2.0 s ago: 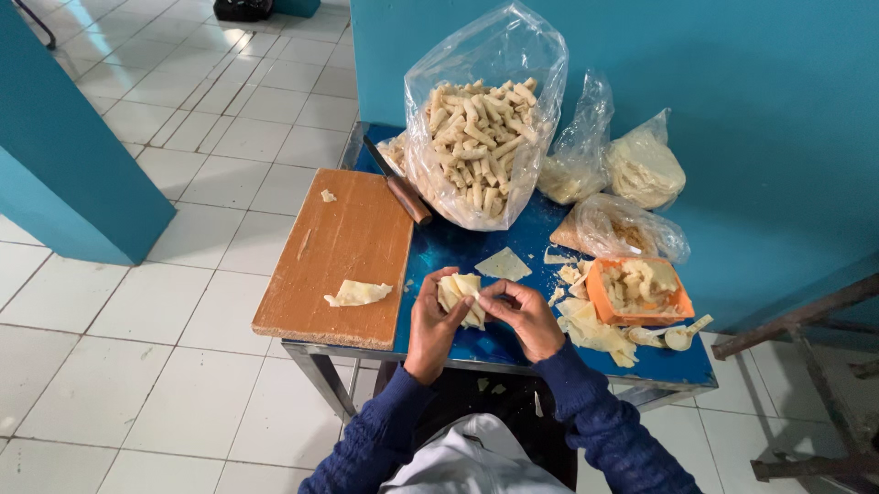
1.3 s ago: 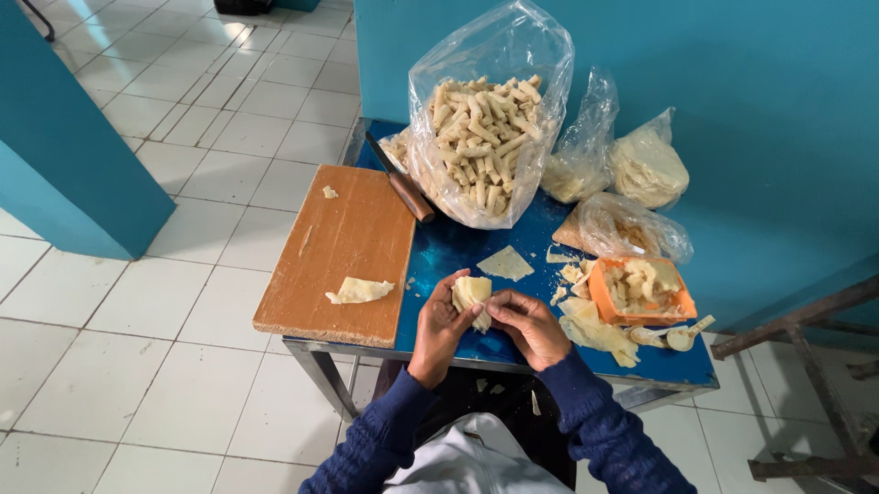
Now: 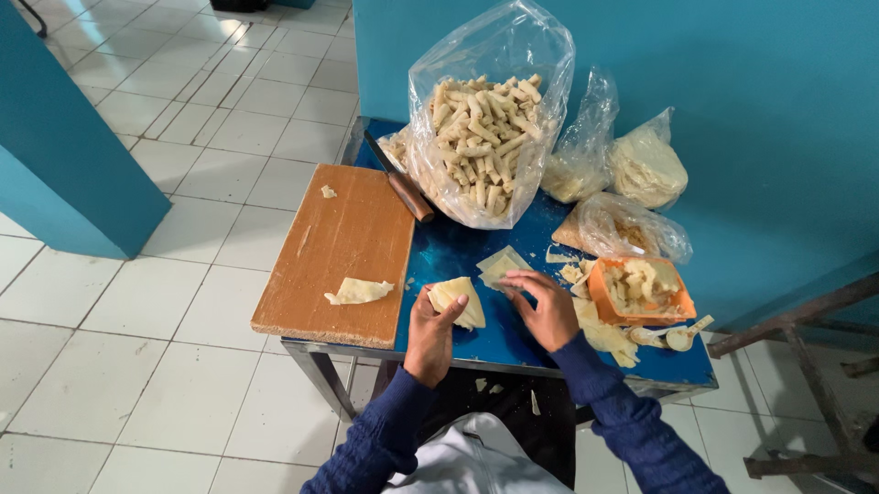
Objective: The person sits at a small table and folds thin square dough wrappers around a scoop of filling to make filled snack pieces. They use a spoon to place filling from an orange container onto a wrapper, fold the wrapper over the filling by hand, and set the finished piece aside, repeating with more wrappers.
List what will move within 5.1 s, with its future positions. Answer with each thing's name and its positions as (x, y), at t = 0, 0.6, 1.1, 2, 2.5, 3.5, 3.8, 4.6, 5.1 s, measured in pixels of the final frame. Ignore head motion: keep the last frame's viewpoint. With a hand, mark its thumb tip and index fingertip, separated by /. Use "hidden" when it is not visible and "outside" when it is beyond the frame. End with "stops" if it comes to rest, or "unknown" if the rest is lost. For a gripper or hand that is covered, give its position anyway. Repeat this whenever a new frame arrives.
stack of dough wrappers: (456, 301) (464, 298) (451, 289) (470, 296) (459, 304) (465, 295) (471, 298) (471, 311) (454, 302)
thin square dough wrapper: hidden hidden hidden hidden (537, 263) (508, 275) (508, 275) hidden hidden
left hand: (462, 298)/(453, 286) (455, 295)/(452, 289) (437, 301)/(437, 275) (468, 303)/(470, 290) (450, 300)/(451, 292) (462, 307)/(467, 291) (475, 312)/(474, 293) (473, 314)/(472, 302) (451, 310)/(451, 293)
right hand: (505, 296)/(501, 283) (534, 275)/(534, 272) (513, 293)/(511, 287) (487, 306)/(488, 301) (540, 261)/(537, 257) (476, 314)/(480, 300) (490, 308)/(490, 305) (520, 297)/(514, 295) (512, 301)/(510, 295)

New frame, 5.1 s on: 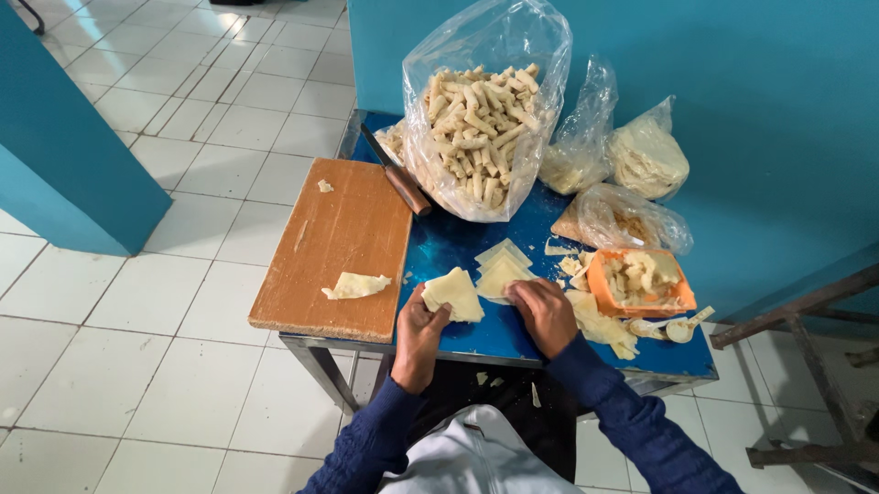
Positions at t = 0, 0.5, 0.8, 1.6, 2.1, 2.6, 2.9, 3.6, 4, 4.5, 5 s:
stack of dough wrappers: (453, 295) (467, 297) (473, 302) (391, 283) (324, 254) (413, 270) (488, 274) (590, 86) (597, 147) (541, 204) (525, 235)
torn folded wrapper piece: (356, 285) (356, 285) (356, 285) (356, 285) (356, 285) (456, 287) hidden hidden hidden hidden hidden
narrow clear plastic bag of wrappers: (577, 140) (577, 140) (577, 140) (577, 140) (577, 140) (577, 140) (577, 140) (567, 151) (575, 152) (571, 162) (571, 162)
left hand: (451, 304)/(451, 286) (467, 304)/(458, 284) (471, 306)/(465, 289) (378, 285)/(367, 273) (309, 256)/(287, 250) (404, 277)/(392, 253) (476, 285)/(475, 258) (601, 169)/(607, 147) (602, 181)/(600, 170) (543, 215)/(538, 214) (492, 300)/(472, 274)
right hand: (512, 294)/(510, 287) (498, 307)/(502, 288) (492, 301)/(493, 296) (510, 307)/(504, 300) (396, 287)/(392, 265) (478, 276)/(473, 274) (505, 279)/(507, 271) (600, 90)/(585, 81) (602, 125)/(578, 125) (542, 195)/(523, 174) (537, 220)/(533, 208)

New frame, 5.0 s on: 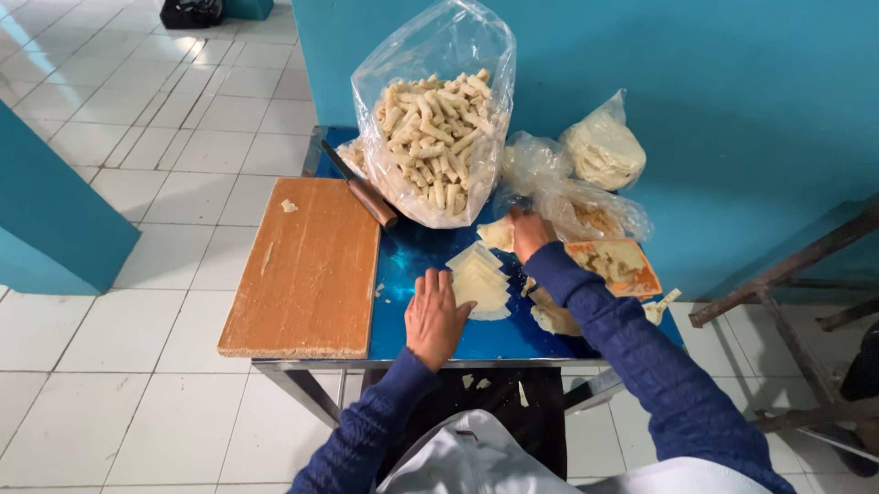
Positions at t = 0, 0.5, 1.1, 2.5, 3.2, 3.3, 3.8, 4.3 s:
stack of dough wrappers: (497, 235) (359, 295) stops
left hand: (471, 302)/(449, 278) (476, 349)/(477, 333) (468, 314)/(449, 292) (478, 320)/(470, 291) (481, 311)/(474, 292) (484, 310)/(477, 287) (497, 317)/(479, 296) (496, 315)/(477, 296)
right hand: (509, 219)/(504, 207) (381, 286)/(375, 273) (655, 229)/(623, 232) (519, 296)/(488, 280) (523, 293)/(479, 276) (524, 286)/(479, 270) (523, 257)/(477, 241) (620, 277)/(576, 246)

